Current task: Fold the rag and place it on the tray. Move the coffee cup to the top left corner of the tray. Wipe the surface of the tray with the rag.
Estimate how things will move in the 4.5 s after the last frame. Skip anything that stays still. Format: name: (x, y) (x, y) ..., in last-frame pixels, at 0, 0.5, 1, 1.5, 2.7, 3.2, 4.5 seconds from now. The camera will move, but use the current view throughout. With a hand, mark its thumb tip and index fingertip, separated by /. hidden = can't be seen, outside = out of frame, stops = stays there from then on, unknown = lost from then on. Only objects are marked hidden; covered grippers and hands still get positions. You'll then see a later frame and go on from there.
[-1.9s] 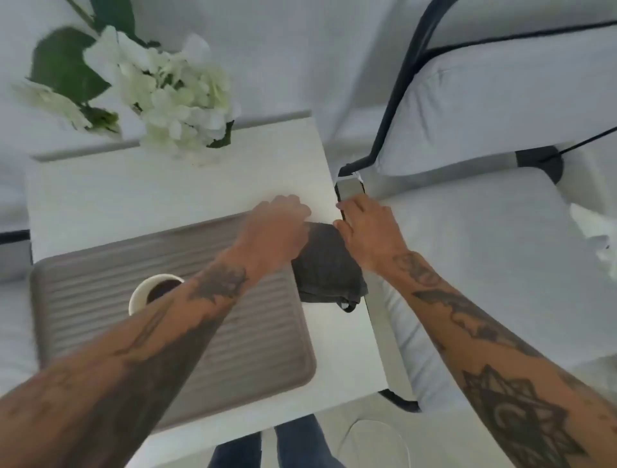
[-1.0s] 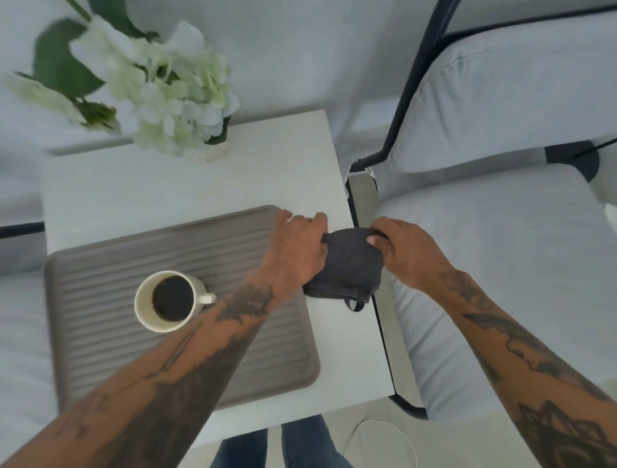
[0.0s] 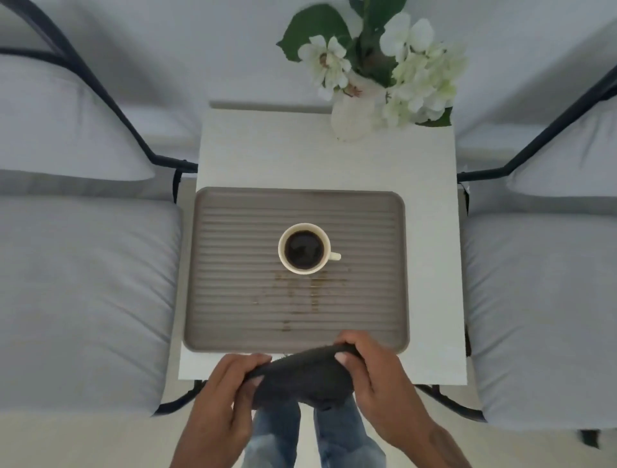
dark grey rag: (304, 377) (300, 311) (295, 306) (296, 313) (296, 313) (296, 313) (328, 287)
cream coffee cup: (305, 249) (305, 249) (305, 249) (305, 249) (218, 208) (213, 211) (213, 211)
left hand: (255, 378)/(272, 360) (266, 287)/(271, 276) (289, 332)/(280, 299) (288, 280)/(268, 233) (216, 236)/(203, 188) (198, 263)/(177, 231) (250, 333)/(221, 295)
right hand: (340, 353)/(330, 348) (328, 283)/(329, 279) (311, 321)/(316, 290) (313, 281)/(332, 245) (224, 231)/(238, 182) (252, 271)/(265, 240) (312, 294)/(306, 271)

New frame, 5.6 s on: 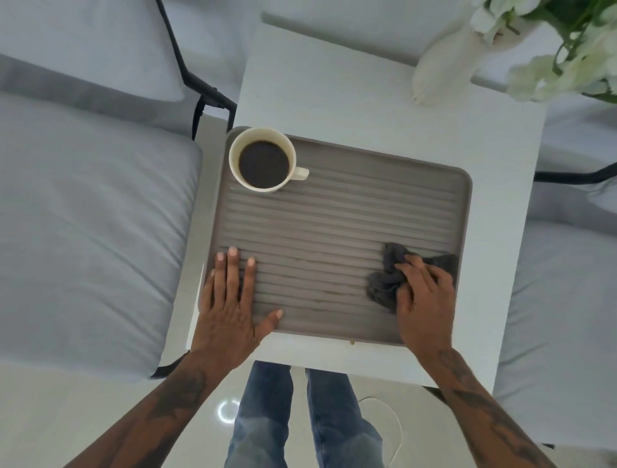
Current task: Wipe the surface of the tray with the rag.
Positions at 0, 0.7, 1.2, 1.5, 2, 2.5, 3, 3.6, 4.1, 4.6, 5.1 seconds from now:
dark grey rag: (400, 278) (390, 280) (310, 271) (409, 295) (312, 283) (334, 295) (390, 311) (389, 318) (350, 314) (406, 280) (328, 255)
right hand: (409, 285)/(402, 269) (374, 294)/(377, 264) (288, 289)/(279, 257) (404, 307)/(402, 279) (302, 290)/(295, 278) (320, 304)/(315, 288) (397, 312)/(396, 300) (392, 323)/(387, 308) (352, 313)/(347, 300) (403, 287)/(402, 269) (340, 262)/(325, 243)

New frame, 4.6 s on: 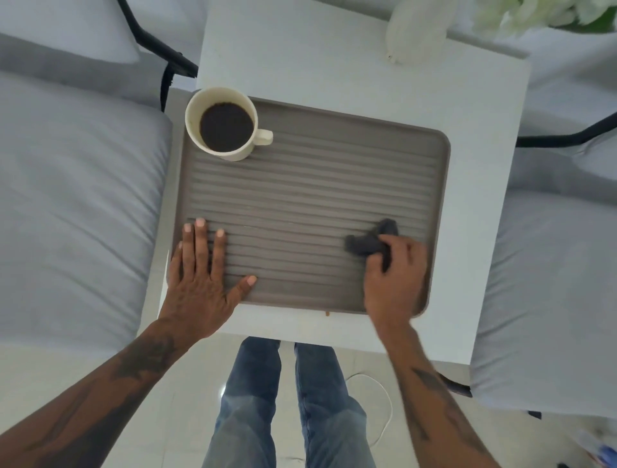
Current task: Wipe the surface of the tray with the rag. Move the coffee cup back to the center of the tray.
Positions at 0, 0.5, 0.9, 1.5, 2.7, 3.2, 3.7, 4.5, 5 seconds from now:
dark grey rag: (376, 246) (293, 222) (407, 190) (391, 181) (490, 293) (469, 261) (472, 273) stops
cream coffee cup: (223, 124) (223, 124) (223, 124) (223, 124) (223, 124) (223, 124) (228, 125) (226, 125) (290, 173)
left hand: (249, 278)/(216, 232) (249, 278)/(215, 232) (250, 277)/(217, 233) (250, 279)/(217, 233) (250, 277)/(218, 236) (244, 273)/(218, 231) (263, 161)/(205, 65) (219, 163)/(208, 93) (280, 210)/(275, 142)
right hand: (376, 255)/(377, 238) (310, 231)/(295, 212) (429, 176)/(439, 161) (406, 176)/(407, 150) (510, 285)/(509, 259) (460, 263)/(470, 247) (348, 208)/(348, 187) (246, 146)/(253, 101) (311, 202)/(321, 153)

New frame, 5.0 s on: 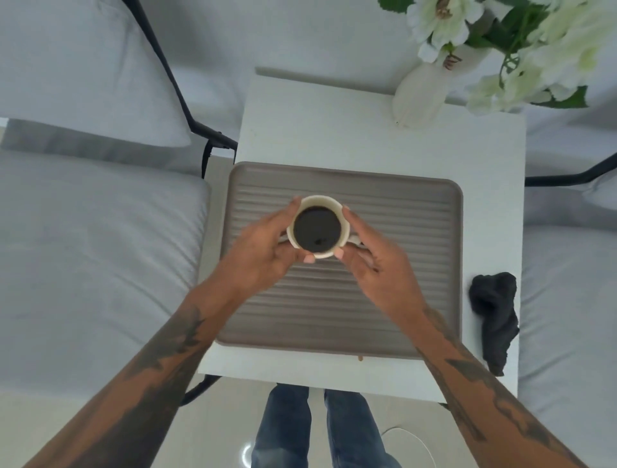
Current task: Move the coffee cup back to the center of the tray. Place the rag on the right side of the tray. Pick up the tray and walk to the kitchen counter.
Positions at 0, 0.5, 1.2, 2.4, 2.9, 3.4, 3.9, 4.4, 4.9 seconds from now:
dark grey rag: (496, 317) (496, 317) (496, 317) (265, 209) (247, 217) (487, 219) (496, 292) (517, 305) (517, 305)
cream coffee cup: (318, 227) (348, 251) (349, 253) (349, 253) (349, 253) (349, 253) (349, 253) (349, 253) (351, 248)
left hand: (312, 260)/(305, 202) (337, 280)/(332, 223) (230, 282)/(225, 264) (288, 306)/(278, 271) (288, 310)/(277, 273) (285, 308)/(278, 275) (258, 292)/(254, 272) (247, 268)/(236, 250) (254, 268)/(235, 245)
right hand: (339, 251)/(345, 209) (370, 279)/(380, 240) (458, 296)/(456, 279) (285, 214)/(263, 203) (266, 227)/(251, 216) (488, 228)/(478, 204) (486, 292)/(493, 271) (443, 280)/(448, 260) (444, 278)/(457, 257)

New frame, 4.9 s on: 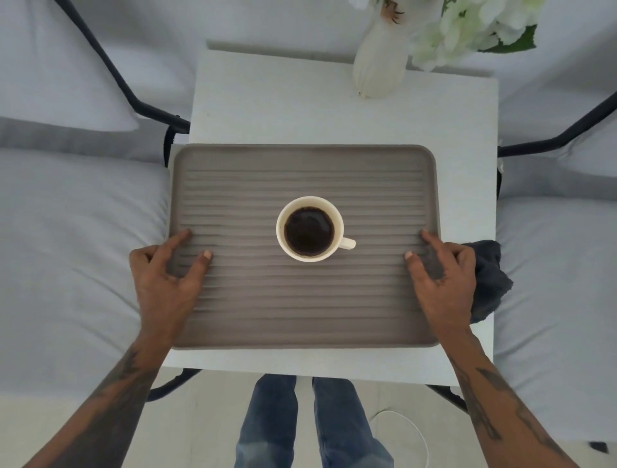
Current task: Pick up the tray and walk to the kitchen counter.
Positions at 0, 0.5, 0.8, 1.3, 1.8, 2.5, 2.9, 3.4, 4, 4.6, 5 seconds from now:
cream coffee cup: (310, 229) (343, 235) (401, 218) hidden hidden hidden hidden hidden hidden hidden hidden
grey-brown ribbed tray: (305, 245) (326, 273) (335, 327) hidden hidden hidden hidden hidden hidden hidden hidden
left hand: (209, 255)/(188, 232) (176, 278)/(135, 227) (21, 293)/outside unknown
right hand: (411, 255)/(424, 233) (513, 286)/(541, 243) outside unknown

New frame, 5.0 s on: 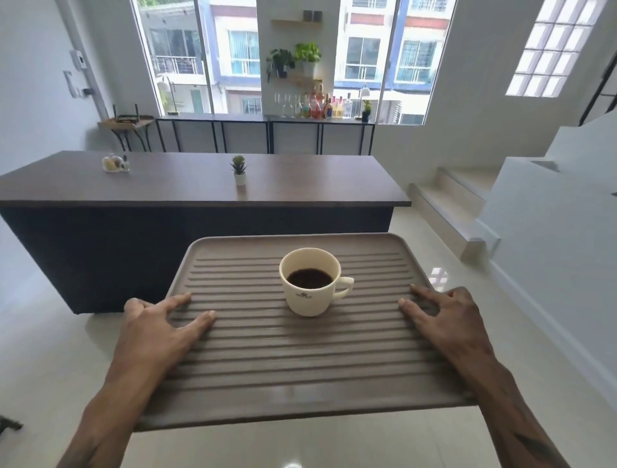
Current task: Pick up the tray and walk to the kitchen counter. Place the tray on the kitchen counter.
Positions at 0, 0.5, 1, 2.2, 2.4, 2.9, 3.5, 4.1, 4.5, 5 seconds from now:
cream coffee cup: (310, 281) (316, 203) (324, 174) (301, 171) stops
grey-brown ribbed tray: (304, 320) (309, 214) (321, 180) (299, 171) stops
left hand: (213, 313)/(188, 292) (256, 213)/(239, 205) (281, 183)/(268, 179) (269, 176)/(260, 172) (268, 179)/(259, 175) (270, 176)/(260, 177) (269, 175)/(260, 177) (269, 177)/(260, 177) (268, 178)/(259, 178) (280, 140)/(276, 139)
right hand: (402, 299)/(414, 282) (372, 216)/(382, 210) (368, 180)/(375, 176) (331, 178)/(336, 176) (329, 178)/(334, 176) (330, 182)/(334, 179) (330, 182)/(334, 180) (330, 182)/(335, 180) (330, 182)/(335, 180) (325, 139)/(332, 138)

